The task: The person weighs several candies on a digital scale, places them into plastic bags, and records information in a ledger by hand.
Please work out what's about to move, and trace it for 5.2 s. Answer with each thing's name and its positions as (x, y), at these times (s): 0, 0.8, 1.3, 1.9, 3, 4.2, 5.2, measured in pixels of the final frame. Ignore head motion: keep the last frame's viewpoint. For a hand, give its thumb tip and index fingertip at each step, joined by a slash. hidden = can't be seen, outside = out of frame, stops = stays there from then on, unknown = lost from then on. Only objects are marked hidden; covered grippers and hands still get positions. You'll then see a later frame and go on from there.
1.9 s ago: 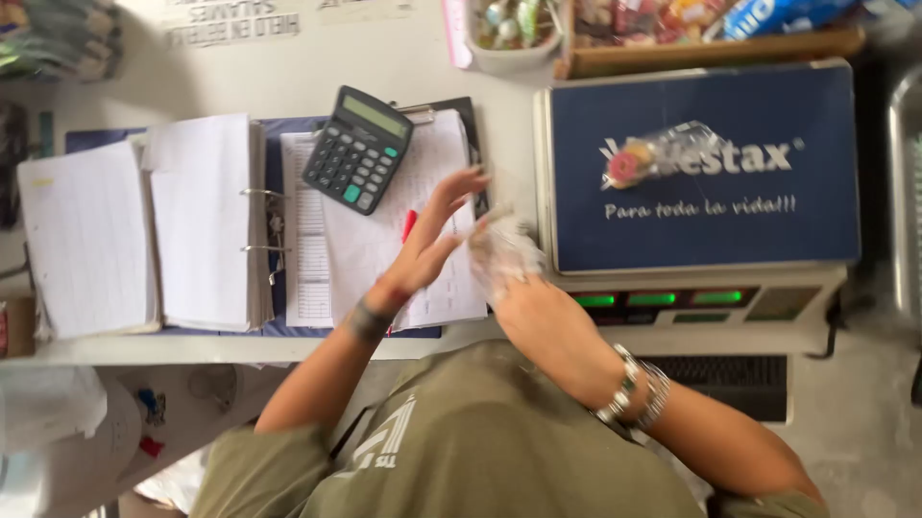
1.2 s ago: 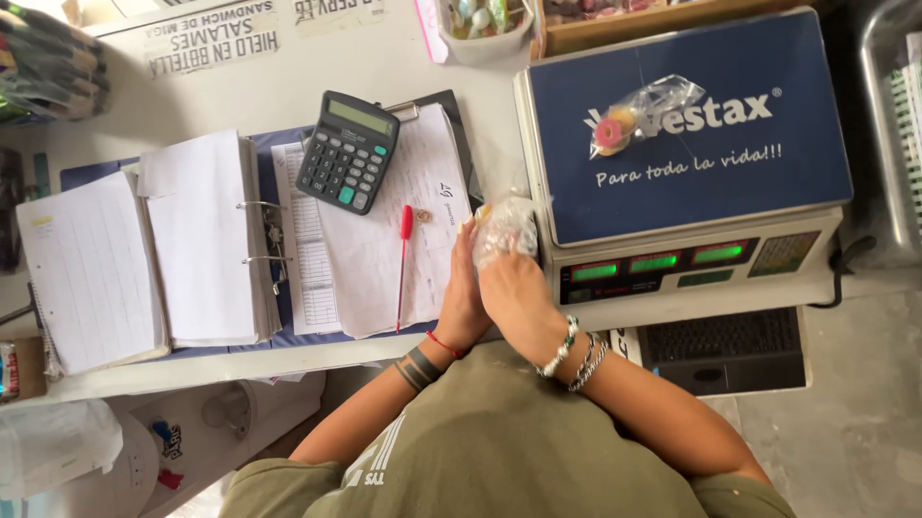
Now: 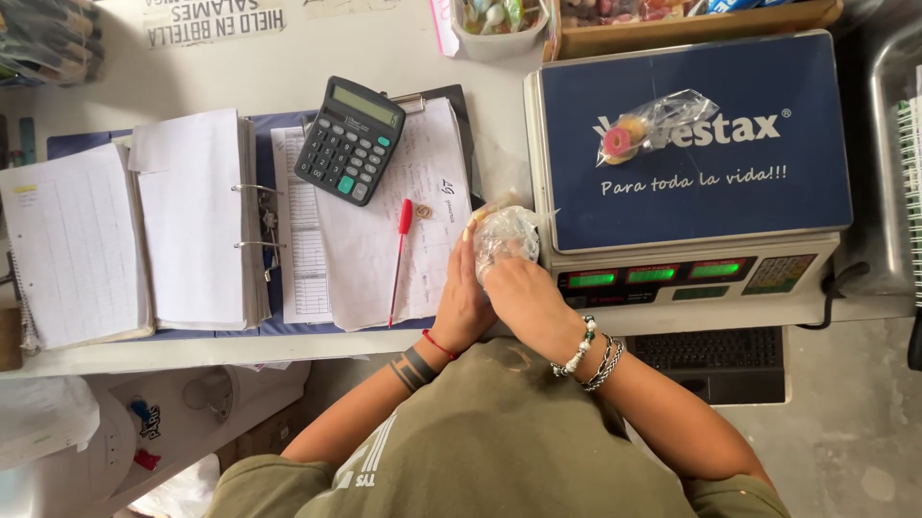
small clear bag of gummy candies: (648, 129) (648, 129) (648, 129) (702, 125) (649, 106) (650, 109) (695, 174)
large crumpled printed plastic candy bag: (506, 239) (518, 251) (518, 268) (525, 260) stops
handful of yellow and red gummies: hidden hidden (581, 306) (781, 91) (693, 75) hidden hidden
left hand: (510, 286)/(466, 232) (514, 280)/(472, 228) (523, 284)/(489, 231) (686, 82)/(705, 92) (668, 45)/(677, 49) (655, 58)/(648, 59) (505, 304)/(490, 218)
right hand: (492, 281)/(498, 283) (511, 295)/(515, 310) (591, 320)/(572, 293) (790, 103)/(785, 64) (683, 95)/(706, 63) (705, 107)/(697, 93) (743, 208)/(774, 163)

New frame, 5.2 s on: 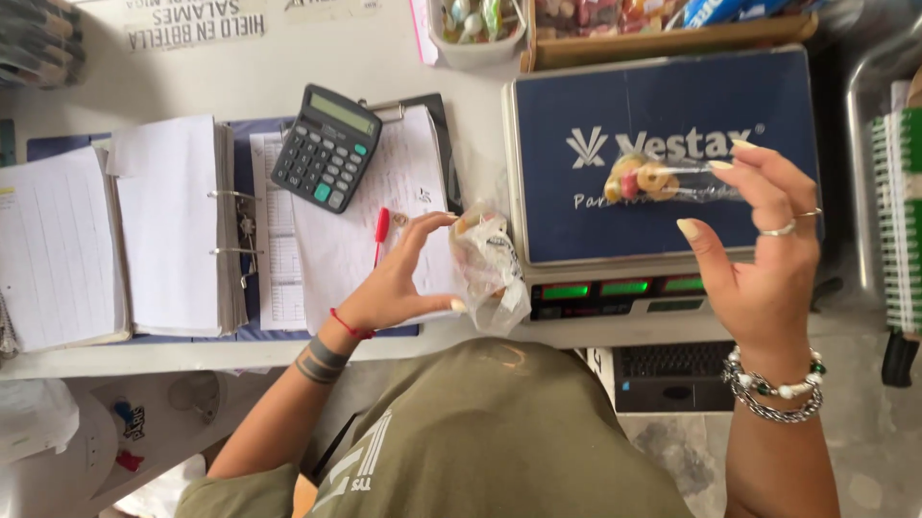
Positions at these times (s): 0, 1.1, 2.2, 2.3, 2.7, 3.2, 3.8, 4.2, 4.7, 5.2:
small clear bag of gummy candies: (660, 178) (674, 182) (674, 182) (674, 182) (674, 182) (674, 182) (670, 163) (638, 164) (643, 121) (652, 112)
yellow-green gummy candy: hidden hidden hidden hidden (565, 302) (782, 179) (764, 134) (734, 173) (742, 171) (734, 172)
left hand: (464, 308)/(452, 221) (500, 307)/(464, 222) (488, 277)/(463, 220) (488, 281)/(462, 221) (494, 306)/(462, 217) (668, 243)/(736, 109) (692, 204)/(741, 130) (670, 105)/(664, 132) (658, 75)/(641, 96) (668, 83)/(662, 51)
right hand: (690, 216)/(719, 171) (489, 290)/(488, 309) (487, 300)/(486, 313) (487, 305)/(486, 313) (661, 306)/(572, 293) (786, 179)/(778, 170) (754, 133)/(759, 125) (726, 174)/(731, 169) (734, 170)/(741, 158) (724, 174)/(748, 154)

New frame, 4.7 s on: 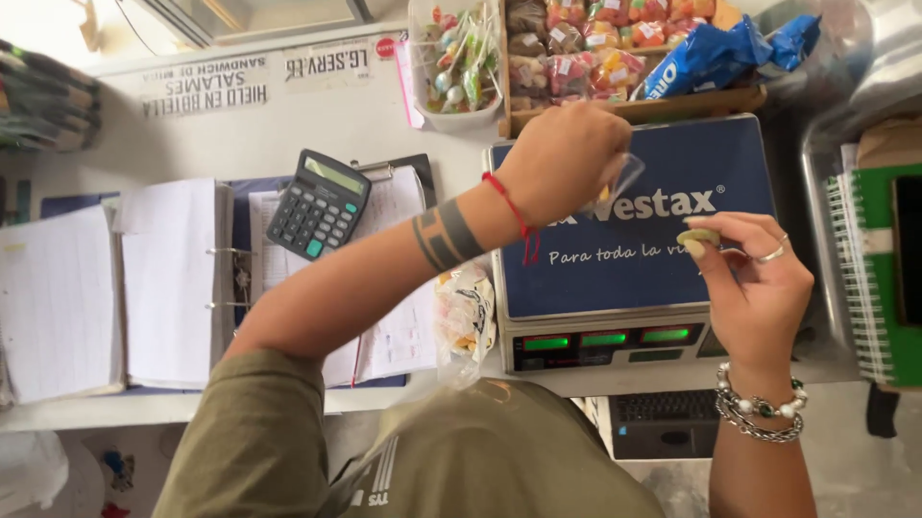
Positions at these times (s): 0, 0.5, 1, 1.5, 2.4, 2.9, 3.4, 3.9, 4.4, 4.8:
small clear bag of gummy candies: (612, 184) (618, 178) (617, 182) (608, 178) (603, 184) (603, 184) (603, 184) (579, 193) (437, 165) (445, 147)
yellow-green gummy candy: (699, 237) (693, 238) (697, 219) (674, 209) hidden hidden hidden hidden hidden hidden
left hand: (619, 149)/(605, 166) (627, 158)/(618, 131) (612, 142)/(610, 123) (622, 150)/(611, 119) (436, 196)/(468, 138) (463, 356)/(441, 274) (469, 355)/(441, 281) (449, 376)/(408, 294) (375, 312)/(371, 291) (432, 233)/(390, 215)
right hand: (691, 237)/(697, 226) (683, 239)/(704, 221) (692, 218)/(716, 202) (672, 207)/(688, 196) (615, 325)/(602, 337) (455, 372)/(455, 391) (454, 364)/(458, 378) (574, 188)/(573, 186) (432, 146)/(432, 153) (458, 111)/(428, 85)

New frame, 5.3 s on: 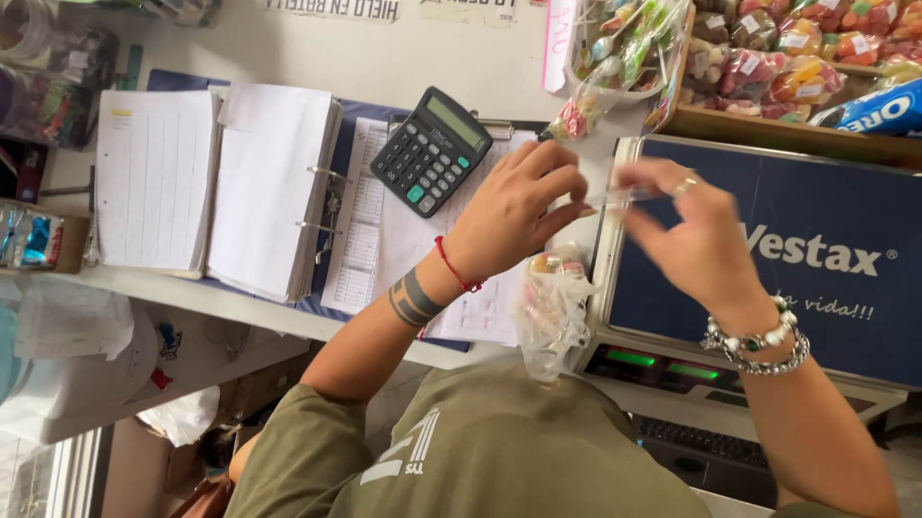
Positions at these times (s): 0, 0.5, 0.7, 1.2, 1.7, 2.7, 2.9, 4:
small empty clear plastic bag: (608, 204) (785, 285) (730, 364) (695, 416) (718, 410) (791, 384) (788, 393) (720, 387)
left hand: (592, 207)/(574, 201) (672, 382)/(673, 350) (713, 410)/(744, 324) (674, 422)/(666, 419) (716, 430)/(670, 399) (733, 390)/(736, 390) (739, 409)/(720, 403) (718, 409)/(684, 370)
right hand: (612, 213)/(616, 174) (790, 313)/(795, 309) (750, 371)/(756, 363) (712, 416)/(712, 415) (716, 409)/(719, 409) (851, 385)/(862, 399) (848, 389)/(858, 395) (740, 382)/(740, 377)

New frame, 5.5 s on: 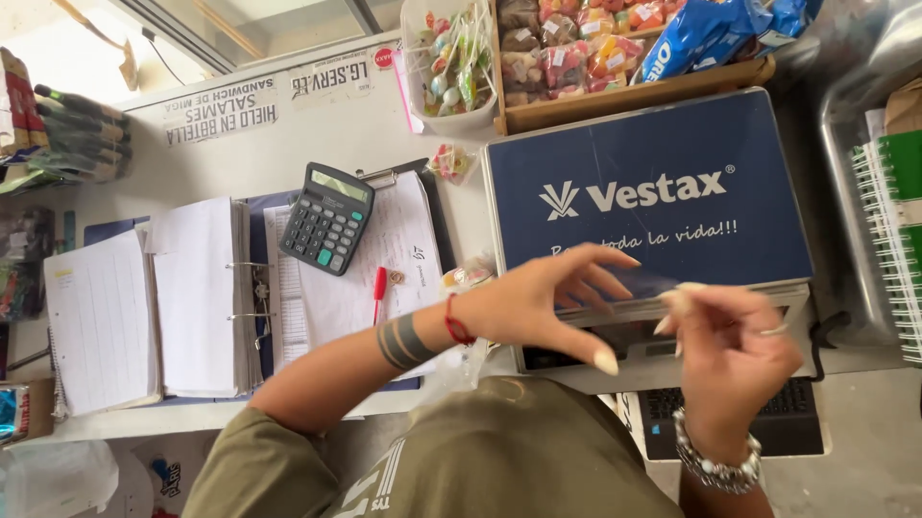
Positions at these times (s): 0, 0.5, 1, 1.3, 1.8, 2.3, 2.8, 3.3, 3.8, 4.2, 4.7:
large crumpled printed plastic candy bag: (468, 282) (468, 282) (468, 282) (468, 282) (468, 282) (468, 282) (468, 282) (468, 282) (468, 282) (437, 323) (459, 301)
small empty clear plastic bag: (651, 295) (660, 306) (678, 312) (655, 315) (591, 278) (597, 237) (618, 228) (589, 196) (509, 302) (356, 327) (406, 328)
left hand: (602, 364)/(633, 269) (604, 313)/(628, 308) (607, 332)/(616, 325) (613, 327)/(587, 329) (595, 299)/(596, 277) (586, 250)/(618, 244) (602, 241)/(637, 217) (649, 270)/(692, 232) (518, 323)/(543, 274) (387, 345)/(378, 309) (428, 358)/(412, 296)
right hand: (673, 289)/(687, 292) (719, 295)/(728, 304) (752, 314)/(762, 327) (721, 308)/(741, 317) (602, 303)/(616, 295) (607, 308)/(599, 301) (602, 279)/(618, 248) (611, 261)/(621, 252) (560, 358)/(542, 330) (463, 404)/(448, 362) (449, 340)/(455, 348)

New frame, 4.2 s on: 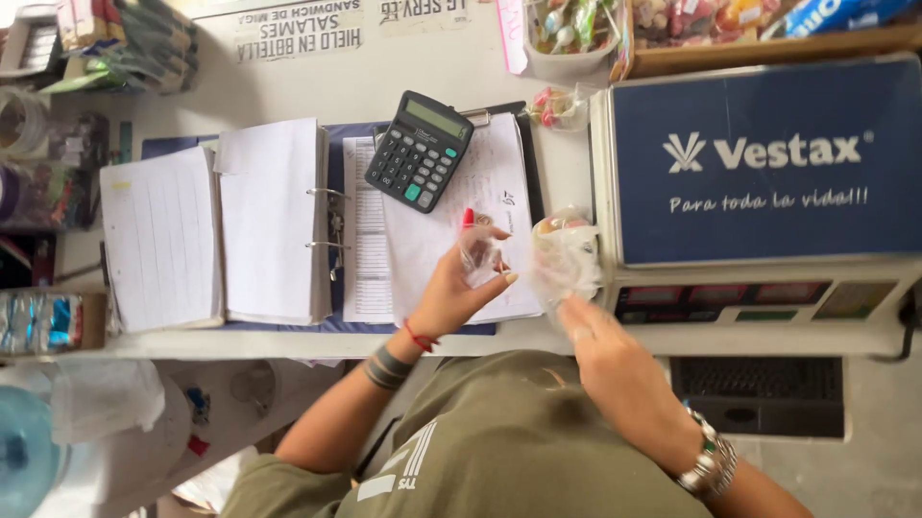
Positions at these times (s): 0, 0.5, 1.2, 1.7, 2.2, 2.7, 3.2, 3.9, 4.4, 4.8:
large crumpled printed plastic candy bag: (565, 260) (570, 247) (566, 240) (569, 238) (564, 243) (579, 249) (582, 263) (573, 274) (567, 272) (592, 293)
small empty clear plastic bag: (481, 256) (504, 269) (509, 272) (508, 272) (508, 270) (521, 276) (524, 284) (533, 292) (528, 283) (670, 189)
handful of pink and orange gummy rings: hidden hidden hidden hidden hidden hidden hidden (580, 297) (609, 305) (796, 223)
left hand: (513, 277)/(506, 240) (526, 301)/(512, 238) (532, 301)/(524, 243) (531, 301)/(525, 245) (532, 295)/(526, 245) (541, 291)/(533, 249) (552, 303)/(541, 262) (547, 276)/(553, 276) (513, 280)/(544, 263) (704, 235)/(713, 171)
right hand: (579, 344)/(564, 302) (546, 285)/(550, 295) (536, 279)/(538, 290) (545, 259)/(541, 275) (544, 276)/(543, 285) (558, 291)/(562, 299) (567, 297)/(566, 300) (600, 317)/(611, 321) (625, 325)/(621, 315) (802, 231)/(812, 228)

